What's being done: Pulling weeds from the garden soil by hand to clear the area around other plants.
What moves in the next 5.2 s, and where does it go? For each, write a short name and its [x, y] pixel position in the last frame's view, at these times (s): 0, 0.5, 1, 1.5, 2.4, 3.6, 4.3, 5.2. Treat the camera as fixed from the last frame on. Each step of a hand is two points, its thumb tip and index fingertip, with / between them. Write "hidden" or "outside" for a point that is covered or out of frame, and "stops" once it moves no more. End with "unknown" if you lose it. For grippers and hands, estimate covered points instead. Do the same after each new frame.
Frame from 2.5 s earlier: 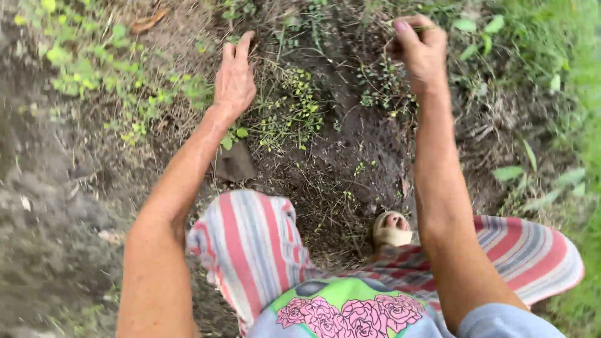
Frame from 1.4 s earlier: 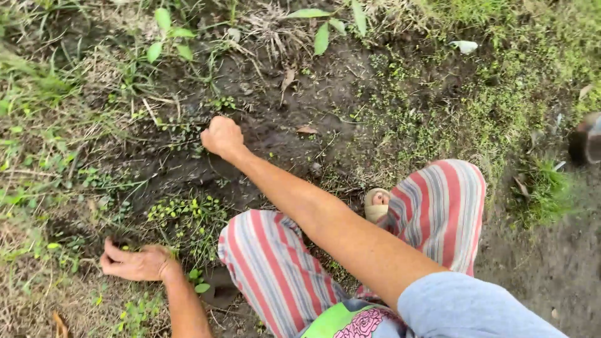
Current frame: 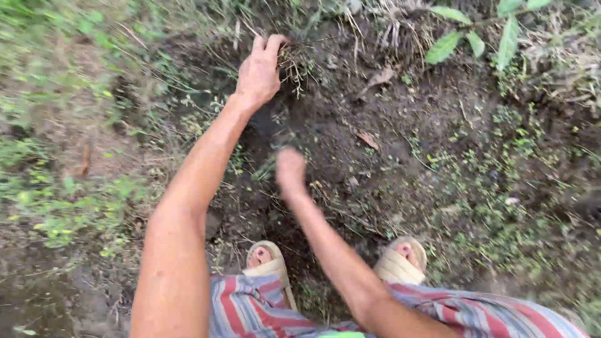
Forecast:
grassy weed tuft with muddy roots: [296, 66] [330, 67] [367, 69] [315, 56] [331, 98] [256, 185] [278, 148] [319, 128]
left hand: [264, 77]/[283, 48] [301, 77]/[305, 75] [208, 111]/[211, 108] [274, 211]/[261, 181] [255, 156]/[255, 146] [253, 239]/[225, 195] [182, 191]/[176, 167] [177, 204]/[170, 219]
right hand: [296, 155]/[292, 159] [323, 142]/[325, 160] [352, 80]/[357, 79] [310, 68]/[312, 68] [319, 114]/[326, 126] [249, 227]/[256, 185] [279, 167]/[271, 163] [294, 113]/[316, 126]

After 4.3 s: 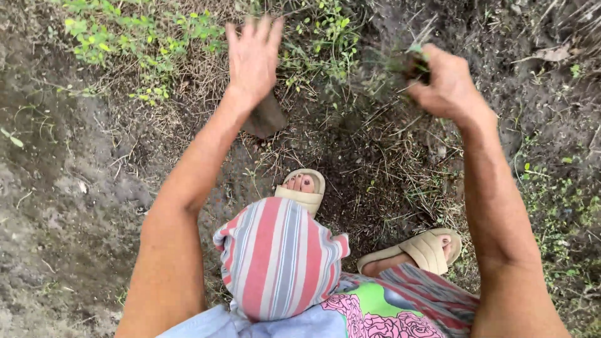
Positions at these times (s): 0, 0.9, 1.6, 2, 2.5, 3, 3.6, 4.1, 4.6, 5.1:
small-leaved green weed clump: [329, 36] [329, 36] [329, 36] [329, 36] [329, 36] [329, 36] [329, 36] [329, 36] [329, 36] [316, 7]
grassy weed tuft with muddy roots: [399, 66] [453, 67] [478, 57] stops
left hand: [266, 58]/[277, 23] [256, 70]/[237, 84] [244, 69]/[253, 72] [304, 89]/[291, 70] [276, 68]/[282, 75] [317, 73]/[312, 64] [230, 47]/[244, 57] [299, 54]/[289, 25] [277, 50]/[289, 64] [298, 53]/[285, 14]
right hand: [415, 86]/[408, 76] [461, 31]/[478, 61] [307, 82]/[324, 72] [319, 73]/[320, 78] [330, 69]/[344, 68] [299, 96]/[298, 99] [320, 55]/[316, 43] [324, 61]/[324, 75] [343, 53]/[349, 35] [330, 38]/[326, 46]

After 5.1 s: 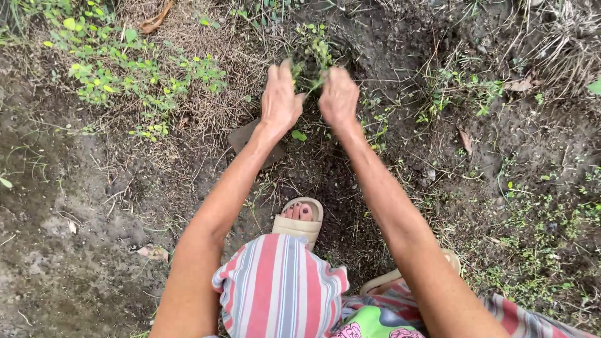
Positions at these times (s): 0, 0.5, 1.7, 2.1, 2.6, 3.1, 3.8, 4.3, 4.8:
small-leaved green weed clump: [315, 53] [331, 63] [292, 55] [308, 60] [354, 75] [329, 78] [384, 85] [481, 120] outside
grassy weed tuft with muddy roots: [456, 92] [456, 92] [456, 92] [456, 92] [456, 92] [475, 82] [416, 110] [488, 124] [578, 197]
left hand: [299, 92]/[287, 59] [316, 73]/[320, 79] [314, 82]/[293, 55] [308, 79]/[315, 82] [336, 88]/[339, 81] [321, 93]/[320, 102] [367, 98]/[356, 96] [473, 125]/[478, 115] outside
right hand: [328, 78]/[324, 85] [384, 97]/[373, 108] [349, 59]/[347, 75] [367, 84]/[361, 92] [343, 96]/[348, 107] [438, 87]/[433, 98] [405, 145]/[414, 114] [503, 147]/[525, 130] [573, 215]/[598, 201]

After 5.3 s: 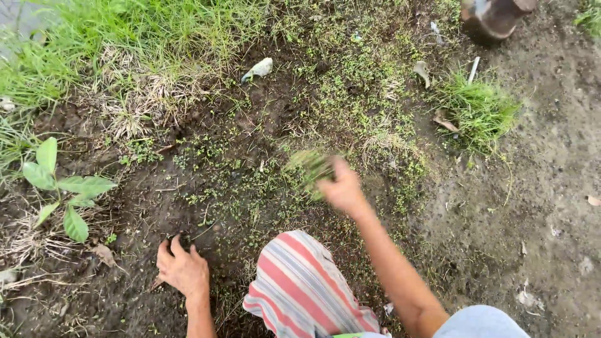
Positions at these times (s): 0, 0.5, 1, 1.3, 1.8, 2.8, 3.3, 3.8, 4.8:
small-leaved green weed clump: [310, 169] [460, 110] hidden hidden hidden hidden hidden hidden hidden
grassy weed tuft with muddy roots: [314, 169] [463, 112] hidden hidden hidden hidden hidden hidden hidden
handful of tiny weed seedlings: hidden hidden hidden hidden [236, 164] [252, 181] [240, 165] [232, 174] [276, 190]
left hand: [194, 245]/[175, 237] [190, 242]/[185, 239] [211, 262]/[205, 260] [207, 260]/[207, 266] [215, 258]/[215, 261] [210, 202]/[211, 205] [197, 229]/[199, 229] [209, 196]/[213, 196] [243, 207]/[238, 206]
right hand: [321, 180]/[318, 163] [378, 147]/[372, 141] [262, 228]/[261, 222] [252, 198]/[252, 192] [237, 168]/[242, 167] [250, 185]/[245, 182] [232, 167]/[231, 164] [231, 169]/[230, 175] [268, 195]/[268, 188]

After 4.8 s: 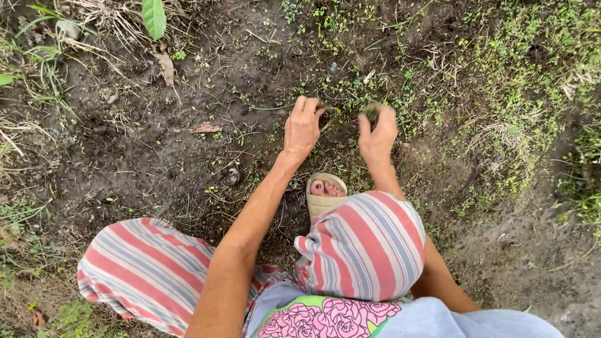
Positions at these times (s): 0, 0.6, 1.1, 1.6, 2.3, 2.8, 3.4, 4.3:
handful of tiny weed seedlings: [371, 115] [392, 123] [436, 116] [418, 121] [417, 127] [374, 110] [361, 23] outside
left hand: [323, 111]/[319, 106] [337, 118]/[335, 115] [360, 93]/[357, 91] [360, 120]/[364, 101] [359, 111]/[360, 106] [360, 116]/[366, 109] [326, 64]/[326, 44] [268, 84]/[269, 77]
right hand: [359, 115]/[364, 108] [380, 119]/[385, 117] [427, 112]/[433, 109] [410, 118]/[412, 114] [407, 125]/[414, 117] [372, 109]/[372, 105] [358, 27]/[357, 26] outside

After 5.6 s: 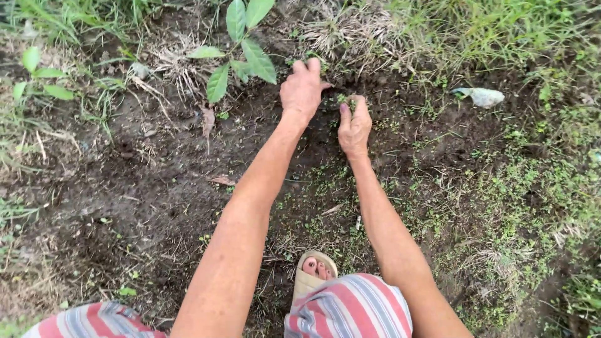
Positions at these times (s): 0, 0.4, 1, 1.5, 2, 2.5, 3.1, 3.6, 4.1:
handful of tiny weed seedlings: [349, 103] [345, 103] [341, 102] [340, 100] [341, 104] [335, 105] [328, 109] [314, 117] [242, 161]
dry brown leaf with stem: [208, 120] [208, 120] [208, 120] [208, 120] [208, 120] [207, 111] [191, 119] [183, 128] [183, 128]
left hand: [326, 82]/[312, 69] [306, 82]/[308, 77] [302, 77]/[307, 58] [307, 85]/[306, 91] [294, 95]/[288, 99] [237, 111]/[228, 107] [212, 138]/[203, 137] [126, 154]/[131, 146] [87, 136]/[91, 132]
right hand: [346, 103]/[349, 100] [340, 103]/[344, 96] [339, 102]/[343, 97] [338, 103]/[342, 99] [337, 104]/[341, 100] [330, 106]/[338, 100] [322, 109]/[330, 102] [307, 115]/[309, 111] [238, 164]/[239, 161]

